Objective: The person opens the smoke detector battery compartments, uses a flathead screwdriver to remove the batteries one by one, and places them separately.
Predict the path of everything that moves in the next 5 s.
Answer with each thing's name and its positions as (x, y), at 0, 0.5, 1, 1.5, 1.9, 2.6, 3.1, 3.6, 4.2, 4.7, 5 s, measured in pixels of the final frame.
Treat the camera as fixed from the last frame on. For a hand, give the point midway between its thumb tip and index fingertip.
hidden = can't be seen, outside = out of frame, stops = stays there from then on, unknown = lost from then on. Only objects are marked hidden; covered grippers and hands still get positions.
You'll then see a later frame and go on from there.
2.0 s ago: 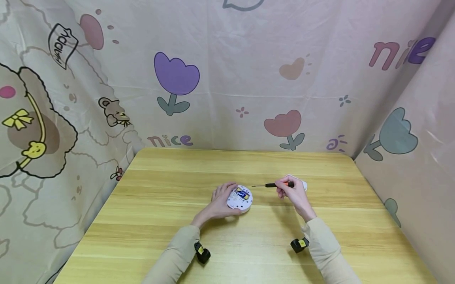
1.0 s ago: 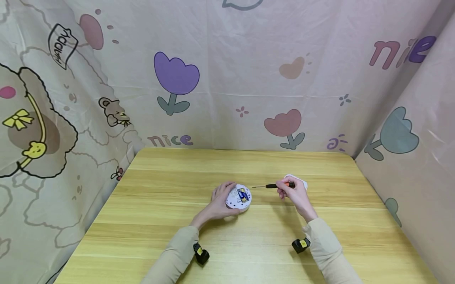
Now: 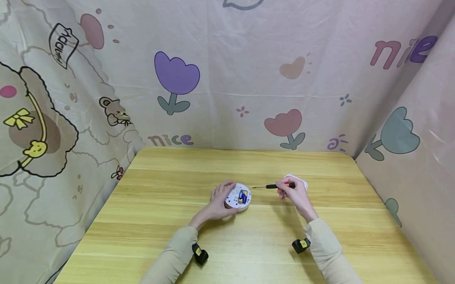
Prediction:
black and orange screwdriver: (276, 186) (275, 188) (274, 189) (272, 190) (270, 191) (263, 192) (259, 193) (263, 190) (268, 190) (264, 190) (263, 190)
right hand: (274, 186) (272, 187) (272, 188) (269, 191) (267, 191) (260, 193) (255, 193) (260, 191) (264, 191) (261, 191) (260, 191)

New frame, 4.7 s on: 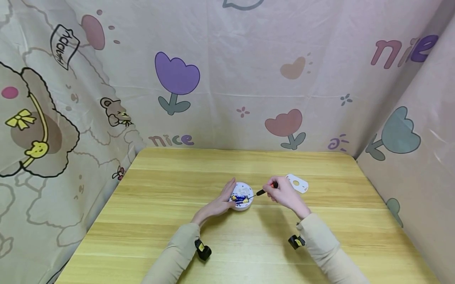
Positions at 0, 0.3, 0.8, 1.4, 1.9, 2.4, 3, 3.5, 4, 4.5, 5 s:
black and orange screwdriver: (264, 190) (264, 190) (268, 190) (270, 189) (270, 190) (271, 190) (275, 192) (279, 190) (277, 193) (274, 194) (270, 195)
right hand: (261, 191) (260, 191) (265, 191) (267, 190) (268, 191) (268, 191) (273, 191) (279, 191) (277, 198) (274, 200) (269, 202)

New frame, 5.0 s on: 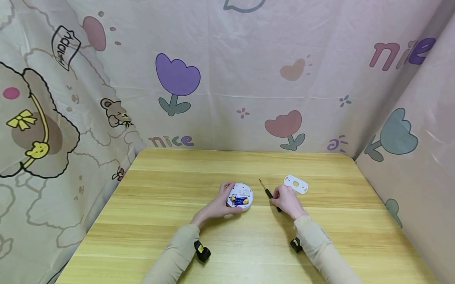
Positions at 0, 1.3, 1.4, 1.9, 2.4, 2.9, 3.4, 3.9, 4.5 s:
blue and yellow battery: (241, 202) (241, 203) (241, 202) (242, 202) (241, 202) (242, 203) (243, 202) (249, 201) (259, 195)
right hand: (269, 203) (248, 203) (246, 203) (243, 204) (243, 204) (243, 205) (245, 204) (251, 204) (261, 200)

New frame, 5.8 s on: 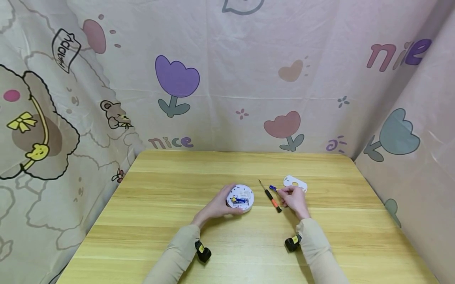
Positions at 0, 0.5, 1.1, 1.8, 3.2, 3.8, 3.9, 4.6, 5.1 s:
right hand: (276, 194) (274, 196) (274, 195) (273, 192) (237, 204) stops

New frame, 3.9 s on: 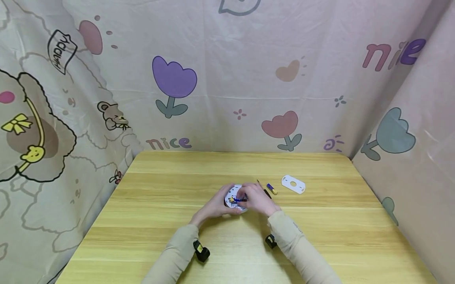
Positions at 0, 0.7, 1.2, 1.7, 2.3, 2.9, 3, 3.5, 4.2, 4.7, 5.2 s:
blue and yellow battery: (237, 200) (237, 200) (239, 197) (245, 191) (261, 181) (278, 183) (279, 183) (278, 188) stops
right hand: (233, 205) (234, 205) (235, 202) (239, 198) (258, 185) (275, 187) (276, 188) stops

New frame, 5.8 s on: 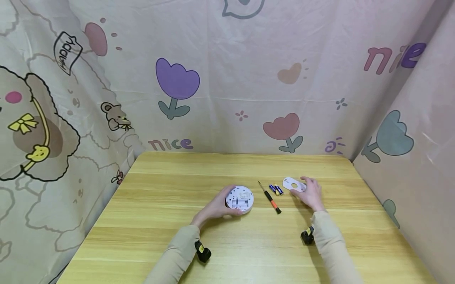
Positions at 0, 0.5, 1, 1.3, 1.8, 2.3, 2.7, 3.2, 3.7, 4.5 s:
white oval cover plate: (294, 185) (294, 185) (295, 185) (295, 185) (294, 185) (293, 183) (287, 182) (271, 185) (262, 190) (251, 194)
right hand: (294, 186) (296, 188) (297, 189) (296, 188) (294, 189) (292, 186) (286, 186) (270, 188) (261, 193) (250, 198)

